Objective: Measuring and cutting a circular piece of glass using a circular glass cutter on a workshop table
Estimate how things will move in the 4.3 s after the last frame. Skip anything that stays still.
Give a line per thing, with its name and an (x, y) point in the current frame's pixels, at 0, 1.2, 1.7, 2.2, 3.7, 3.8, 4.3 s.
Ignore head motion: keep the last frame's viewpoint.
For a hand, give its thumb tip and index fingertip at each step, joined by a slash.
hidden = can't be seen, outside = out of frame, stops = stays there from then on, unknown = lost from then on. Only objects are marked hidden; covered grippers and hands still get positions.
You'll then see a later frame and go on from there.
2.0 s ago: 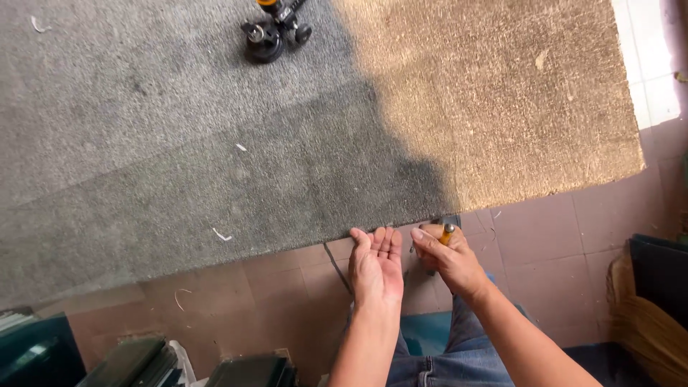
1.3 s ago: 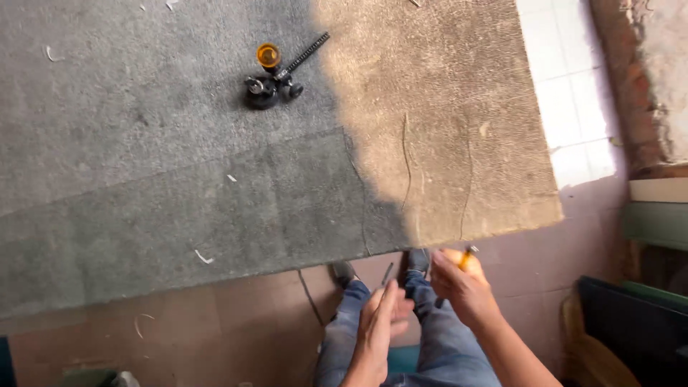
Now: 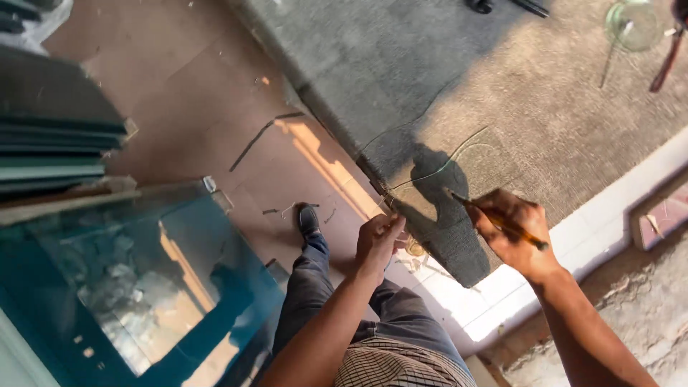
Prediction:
yellow-handled pen glass cutter: (501, 221) (478, 209) (499, 236) (450, 206) (491, 259) (488, 251) (479, 249)
clear glass piece with round outline: (421, 204) (418, 209) (419, 212) (390, 244) (451, 177) stops
clear glass piece with wavy edges: (482, 163) (475, 163) (468, 172) (461, 181) (540, 138) stops
left hand: (405, 219)/(399, 228) (404, 208)/(407, 214) (397, 214)/(400, 222) (358, 232)/(365, 231) (429, 183)/(422, 151) stops
right hand: (471, 208)/(476, 208) (454, 201)/(463, 210) (496, 222)/(485, 201) (447, 219)/(454, 205) (476, 233)/(483, 231) (475, 229)/(475, 232) (471, 225)/(475, 232)

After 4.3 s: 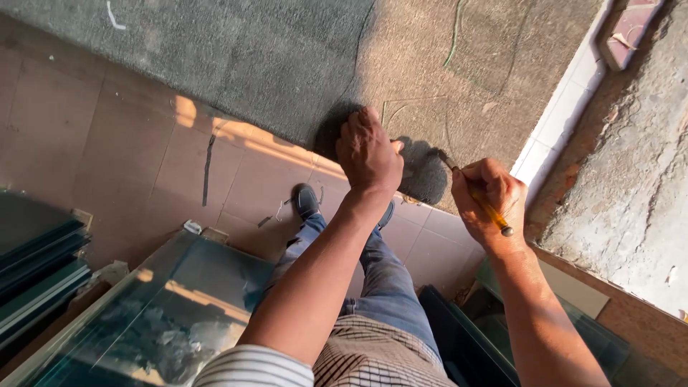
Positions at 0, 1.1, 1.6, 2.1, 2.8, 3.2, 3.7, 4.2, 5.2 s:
yellow-handled pen glass cutter: (478, 196) (497, 273) (492, 259) (477, 264) (531, 264) (512, 243) (483, 210) (475, 214) (569, 284)
clear glass piece with round outline: (416, 131) (443, 139) (452, 182) (442, 182) (440, 134) (445, 138) (440, 135) (443, 135) (517, 223)
left hand: (399, 145)/(375, 123) (440, 152)/(432, 146) (443, 184)/(433, 179) (429, 181)/(418, 177) (424, 132)/(435, 135) (405, 122)/(403, 110) (428, 133)/(399, 100) (428, 131)/(404, 100) (513, 208)/(502, 196)
right hand: (459, 175)/(467, 180) (492, 281)/(485, 274) (492, 260)/(487, 269) (475, 261)/(470, 267) (520, 245)/(506, 245) (489, 224)/(493, 221) (465, 196)/(469, 198) (454, 195)/(459, 199) (574, 280)/(565, 283)

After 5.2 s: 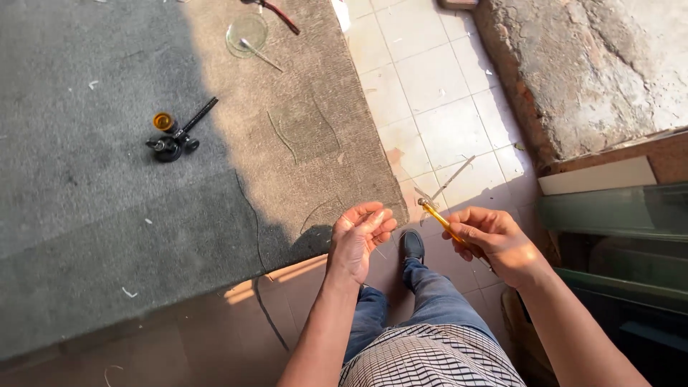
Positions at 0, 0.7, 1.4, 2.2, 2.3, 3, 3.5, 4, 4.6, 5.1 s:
yellow-handled pen glass cutter: (451, 230) (483, 207) (468, 187) (521, 168) (500, 167) (407, 188) (382, 209) (368, 217) (377, 227) (454, 201)
clear glass piece with round outline: (400, 215) (429, 188) (397, 183) (426, 136) (425, 157) (330, 200) (328, 203) (328, 201) (328, 199) (399, 188)
left hand: (383, 211)/(379, 207) (406, 185)/(399, 181) (402, 185)/(397, 181) (432, 136)/(435, 134) (430, 149)/(426, 144) (321, 217)/(320, 216) (315, 214)/(287, 211) (317, 212)/(290, 209) (319, 205)/(297, 198) (388, 184)/(382, 184)
right hand: (450, 225)/(450, 231) (482, 206)/(480, 211) (437, 190)/(446, 201) (501, 154)/(493, 159) (481, 150)/(467, 157) (394, 174)/(391, 198) (360, 211)/(363, 209) (355, 214)/(356, 214) (361, 227)/(365, 227) (456, 205)/(449, 202)

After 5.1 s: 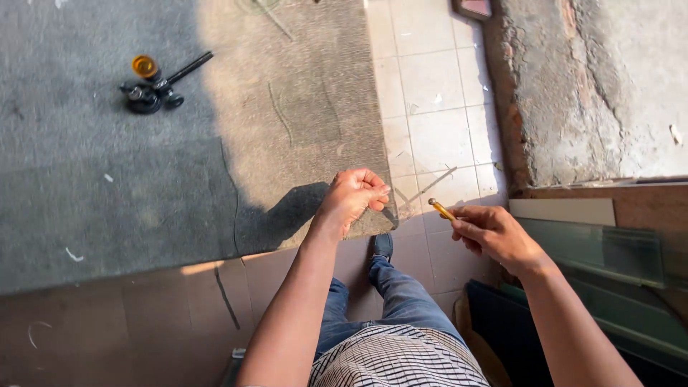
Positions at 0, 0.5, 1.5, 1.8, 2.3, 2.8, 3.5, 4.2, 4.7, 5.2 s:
yellow-handled pen glass cutter: (454, 219) (484, 200) (501, 179) (521, 181) hidden hidden (401, 178) (403, 207) (373, 205) (365, 199)
clear glass piece with round outline: (400, 196) (427, 185) (454, 144) (457, 147) (269, 65) (252, 46) (253, 53) stops
clear glass piece with wavy edges: (306, 109) (306, 109) (306, 109) (306, 109) (306, 109) (306, 109) (317, 124) (314, 186) (297, 191) (296, 190)
left hand: (390, 190)/(383, 188) (419, 180)/(411, 178) (451, 151)/(433, 155) (446, 146)/(431, 148) (271, 82)/(266, 78) (249, 69)/(237, 59) (317, 110)/(287, 81) (293, 193)/(284, 198) (278, 189)/(261, 190) (275, 189)/(262, 188)
right hand: (456, 224)/(447, 218) (484, 201)/(478, 214) (502, 182)/(499, 181) (517, 173)/(511, 185) unknown

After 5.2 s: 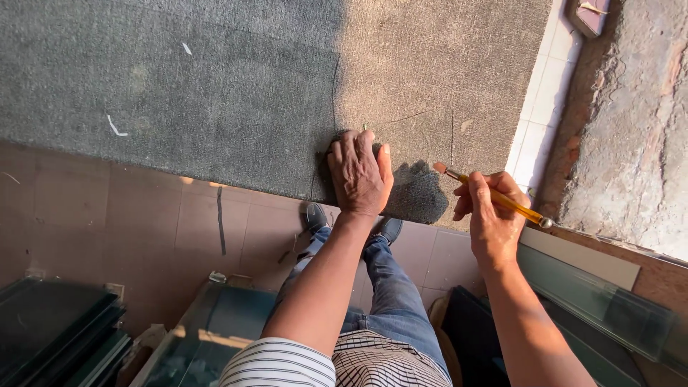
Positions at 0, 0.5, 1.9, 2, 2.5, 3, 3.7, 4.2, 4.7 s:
yellow-handled pen glass cutter: (497, 197) (474, 201) (497, 209) (504, 214) (472, 140) (468, 141) (466, 159) (583, 225) (599, 258)
clear glass piece with wavy edges: (411, 154) (411, 153) (409, 154) (409, 157) (408, 153) (409, 155) (410, 156) (452, 160) (555, 192)
left hand: (387, 143)/(372, 137) (387, 142)/(371, 135) (390, 162)/(362, 152) (393, 160)/(363, 152) (401, 158)/(367, 147) (401, 158)/(365, 148) (405, 157)/(364, 146) (440, 156)/(437, 157) (531, 181)/(518, 179)
right hand: (469, 172)/(465, 187) (452, 182)/(456, 180) (473, 201)/(477, 201) (480, 200)/(483, 203) (447, 128)/(453, 134) (444, 130)/(449, 135) (447, 149)/(453, 153) (573, 233)/(556, 228) (600, 262)/(594, 277)

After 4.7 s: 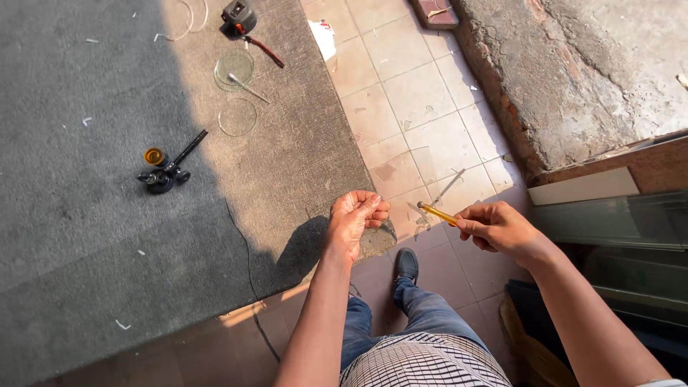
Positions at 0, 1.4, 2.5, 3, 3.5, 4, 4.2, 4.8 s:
yellow-handled pen glass cutter: (454, 221) (523, 181) (377, 217) (354, 229) (346, 233) (344, 242) (365, 240) (435, 218)
clear glass piece with wavy edges: (400, 193) (413, 180) (306, 216) (298, 216) (292, 215) (304, 216) (312, 213) (387, 190)
left hand: (379, 197)/(375, 199) (400, 184)/(396, 183) (279, 222)/(273, 229) (275, 221)/(271, 232) (272, 221)/(268, 232) (293, 216)/(273, 224) (312, 209)/(280, 217) (376, 184)/(369, 185)
right hand: (455, 224)/(461, 238) (512, 180)/(507, 188) (350, 219)/(352, 219) (332, 223)/(335, 222) (333, 225)/(337, 228) (335, 232)/(338, 236) (348, 234)/(352, 235) (434, 221)/(431, 223)

